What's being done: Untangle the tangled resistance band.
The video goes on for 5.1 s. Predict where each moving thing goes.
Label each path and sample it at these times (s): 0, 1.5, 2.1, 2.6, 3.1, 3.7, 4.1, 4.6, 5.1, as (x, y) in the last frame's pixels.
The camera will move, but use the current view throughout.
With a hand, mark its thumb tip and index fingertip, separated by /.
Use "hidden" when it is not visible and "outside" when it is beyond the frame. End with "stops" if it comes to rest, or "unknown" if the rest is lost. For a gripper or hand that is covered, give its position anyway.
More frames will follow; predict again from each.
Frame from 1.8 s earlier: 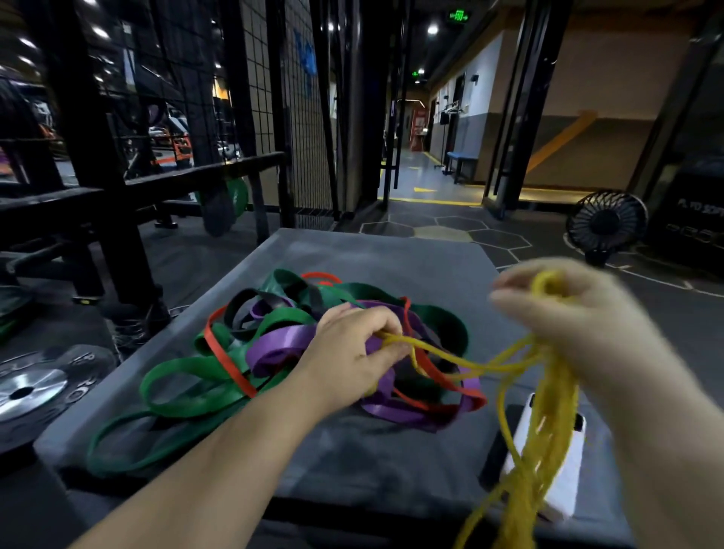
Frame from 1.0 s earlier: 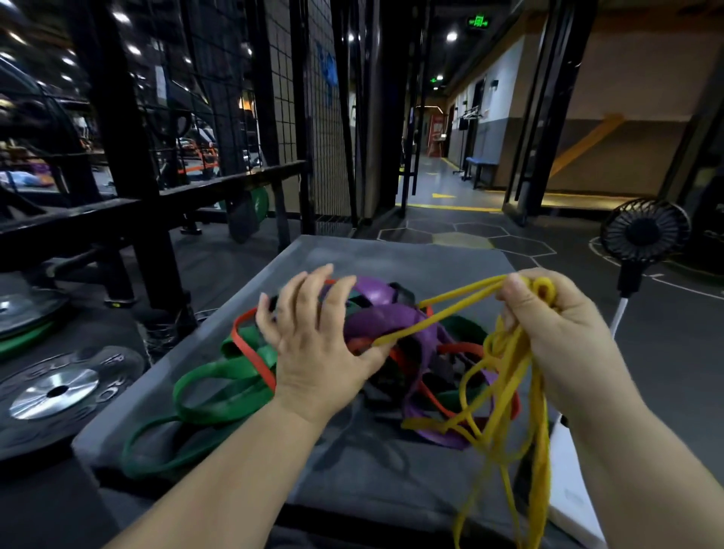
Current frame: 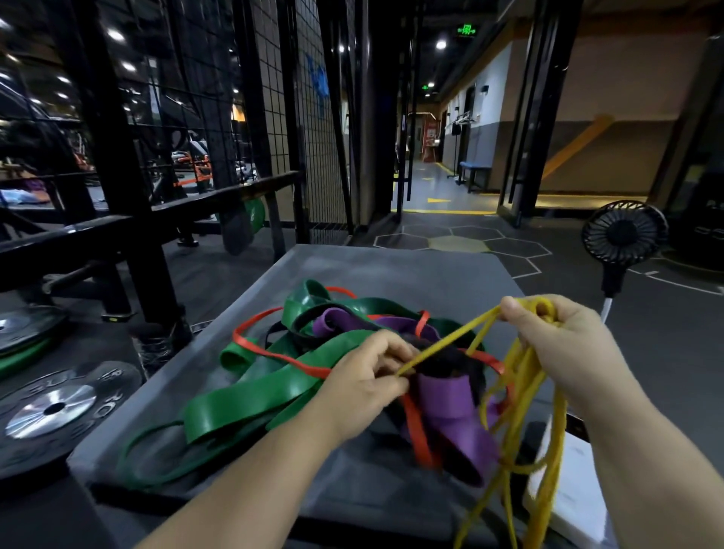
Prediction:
tangled bunch of green, purple, red and black bands: (334, 362) (316, 359) (320, 226) (316, 356) (315, 375) (306, 383) (300, 379) (321, 339) (327, 193)
thin yellow resistance band: (523, 396) (463, 400) (446, 203) (462, 373) (439, 392) (441, 396) (433, 395) (437, 345) (479, 211)
left hand: (408, 386)/(417, 363) (369, 321)/(376, 327) (335, 83)/(333, 108) (342, 322)/(336, 347) (314, 319)/(290, 323) (353, 333)/(321, 356) (372, 353)/(345, 345) (338, 254)/(348, 242) outside
right hand: (496, 295)/(498, 320) (411, 322)/(422, 338) (404, 114)/(409, 132) (403, 301)/(421, 336) (376, 324)/(393, 342) (364, 336)/(382, 347) (354, 329)/(368, 347) (384, 235)/(404, 272) (460, 83)/(462, 124)

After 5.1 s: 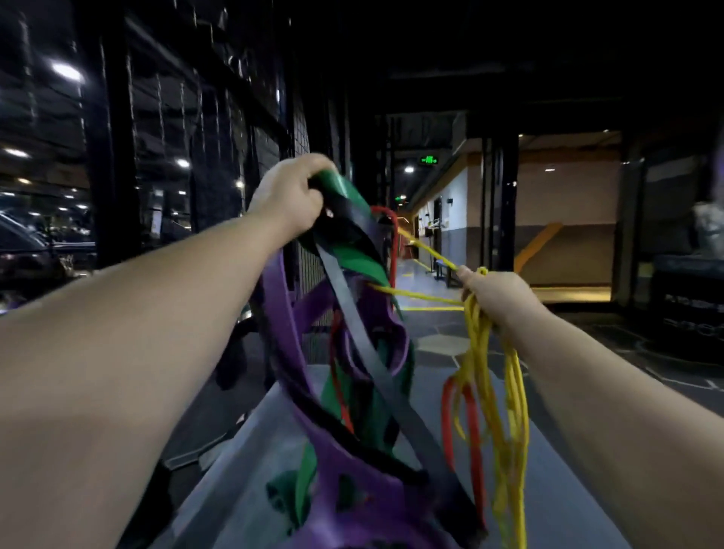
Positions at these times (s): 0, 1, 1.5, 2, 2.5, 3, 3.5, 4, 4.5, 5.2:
tangled bunch of green, purple, red and black bands: (345, 368) (336, 529) (339, 545) outside outside (361, 296) (351, 452) (349, 537) (342, 529) (334, 493)
thin yellow resistance band: (492, 379) (474, 546) outside outside outside (502, 381) (512, 491) outside outside outside
left hand: (309, 196)/(339, 181) (264, 462)/(289, 444) (365, 484)/(350, 413) (394, 512)/(384, 453) (403, 495)/(389, 452) (352, 117)/(323, 92) (318, 335)/(296, 336) (353, 464)/(367, 426) outside/(384, 462) (365, 406)/(365, 356)
right hand: (458, 265)/(464, 297) (418, 429)/(433, 459) (389, 447)/(409, 472) (418, 443)/(437, 474) (436, 430)/(448, 459) (498, 295)/(499, 312) (481, 371)/(488, 402) (460, 448)/(474, 486) (425, 462)/(441, 484) (440, 451)/(442, 478)

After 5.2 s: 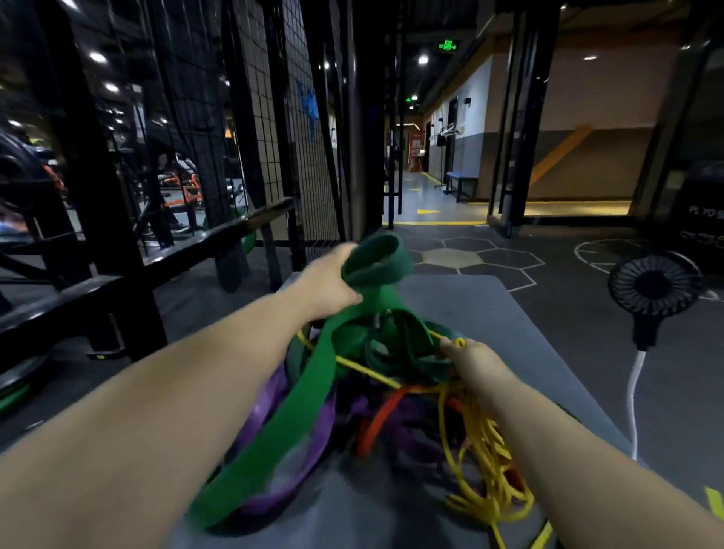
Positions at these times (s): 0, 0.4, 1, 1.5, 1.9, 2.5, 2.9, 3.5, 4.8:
tangled bunch of green, purple, red and black bands: (334, 374) (334, 265) (365, 404) (368, 399) (365, 381) (326, 407) (314, 403) (332, 394) (325, 409)
thin yellow resistance band: (481, 453) (507, 365) (516, 473) (519, 478) (533, 461) (528, 427) (530, 418) (560, 425) (584, 466)
left hand: (364, 296)/(365, 247) (306, 86)/(264, 27) (426, 366)/(408, 347) (437, 430)/(408, 365) (385, 299)/(386, 276) (292, 332)/(289, 296) (411, 404)/(392, 349) (402, 346)/(396, 327) (420, 421)/(400, 386)
right hand: (440, 339)/(440, 362) (506, 246)/(508, 279) (455, 364)/(456, 374) (466, 363)/(471, 382) (485, 338)/(493, 356) (504, 309)/(499, 328) (513, 289)/(498, 304) (554, 282)/(536, 300) (615, 340)/(599, 355)

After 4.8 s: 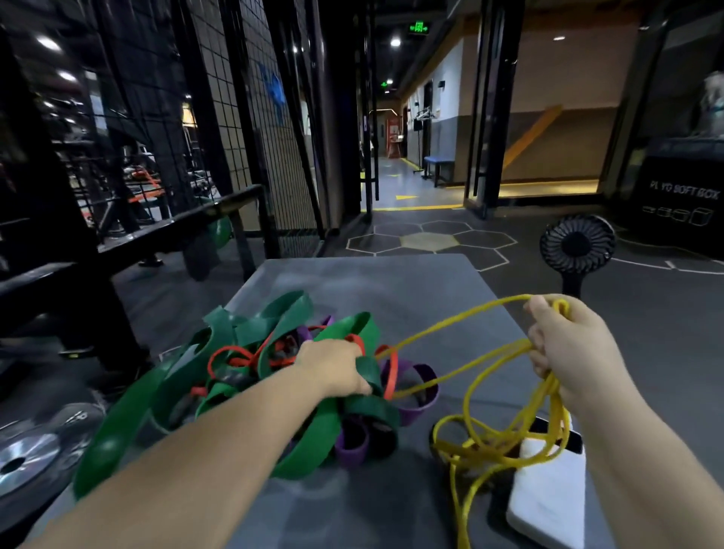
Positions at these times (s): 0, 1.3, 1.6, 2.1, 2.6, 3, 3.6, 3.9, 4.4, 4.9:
tangled bunch of green, purple, red and black bands: (283, 379) (326, 375) (305, 371) (299, 389) (342, 466) stops
thin yellow resistance band: (509, 408) (571, 411) (555, 409) (537, 418) (457, 454) (446, 462) (459, 530) (464, 543) (510, 479) (512, 488)
thin yellow resistance band: hidden hidden hidden hidden hidden (387, 440) (323, 396) (315, 386) (374, 402) (377, 501)
left hand: (375, 386)/(359, 356) (342, 288)/(349, 295) (283, 238)/(293, 244) (284, 279)/(286, 297) (467, 447)/(427, 365) (384, 387)/(387, 377) (290, 345)/(283, 318) (273, 337)/(262, 312) (341, 416)/(296, 369) (431, 341)/(410, 358)
right hand: (536, 296)/(522, 310) (594, 284)/(586, 295) (577, 283)/(567, 291) (541, 290)/(532, 299) (431, 330)/(420, 348) (407, 377)/(417, 388) (387, 458)/(402, 426) (403, 464)/(400, 445) (471, 372)/(437, 352) (438, 368)/(421, 374)

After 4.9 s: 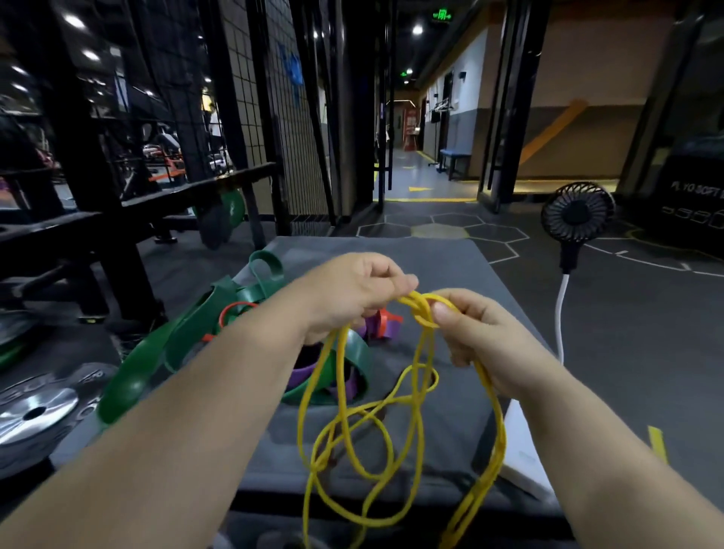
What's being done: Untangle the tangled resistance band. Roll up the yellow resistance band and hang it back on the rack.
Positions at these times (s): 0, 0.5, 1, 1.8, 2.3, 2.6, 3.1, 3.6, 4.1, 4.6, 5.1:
thin yellow resistance band: (492, 413) (478, 431) (486, 416) (486, 406) (491, 401) (497, 413) (507, 421) (507, 410) (456, 374) (421, 398) (445, 402)
thin yellow resistance band: (368, 419) (380, 354) (381, 384) (363, 334) (385, 347) (352, 328) (325, 338) (325, 341) (313, 348) stops
left hand: (426, 282)/(406, 297) (409, 121)/(399, 127) (396, 288)/(388, 267) (357, 235)/(342, 245) (452, 289)/(410, 298) (375, 165)/(351, 195) (301, 225)/(291, 248) (278, 241)/(270, 267) (400, 280)/(392, 282) (385, 390)/(384, 395) (384, 446)/(383, 447)
right hand: (431, 308)/(416, 313) (415, 339)/(412, 368) (450, 306)/(462, 331) (448, 306)/(448, 334) (441, 302)/(440, 335) (452, 312)/(450, 346) (475, 319)/(470, 343) (505, 315)/(490, 335) (453, 288)/(448, 304) (483, 271)/(503, 304) (559, 252)/(529, 232)

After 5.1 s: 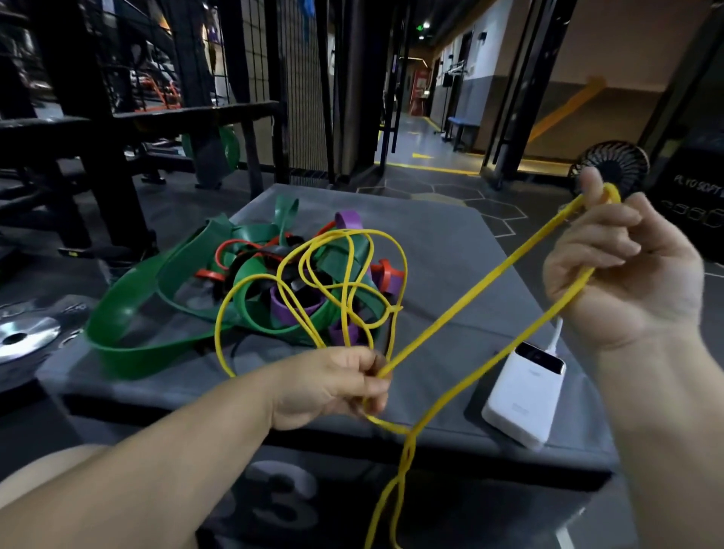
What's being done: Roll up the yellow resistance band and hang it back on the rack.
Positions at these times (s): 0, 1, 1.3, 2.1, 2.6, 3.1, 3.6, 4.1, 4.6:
thin yellow resistance band: (458, 345) (442, 408) (418, 416) (404, 378) (458, 366) (500, 356) (443, 395) (425, 415) (419, 375)
left hand: (389, 385)/(387, 386) (423, 345)/(411, 334) (420, 327)/(409, 306) (373, 276)/(384, 319) (427, 349)/(430, 374) (418, 410)/(420, 413) (422, 335)/(402, 312) (419, 320)/(430, 354) (393, 291)/(398, 333)
right hand: (604, 198)/(572, 177) (416, 301)/(392, 336) (420, 319)/(425, 377) (446, 329)/(448, 370) (522, 228)/(494, 268) (565, 210)/(560, 195) (428, 290)/(418, 358) (421, 313)/(442, 364) (430, 308)/(432, 343)

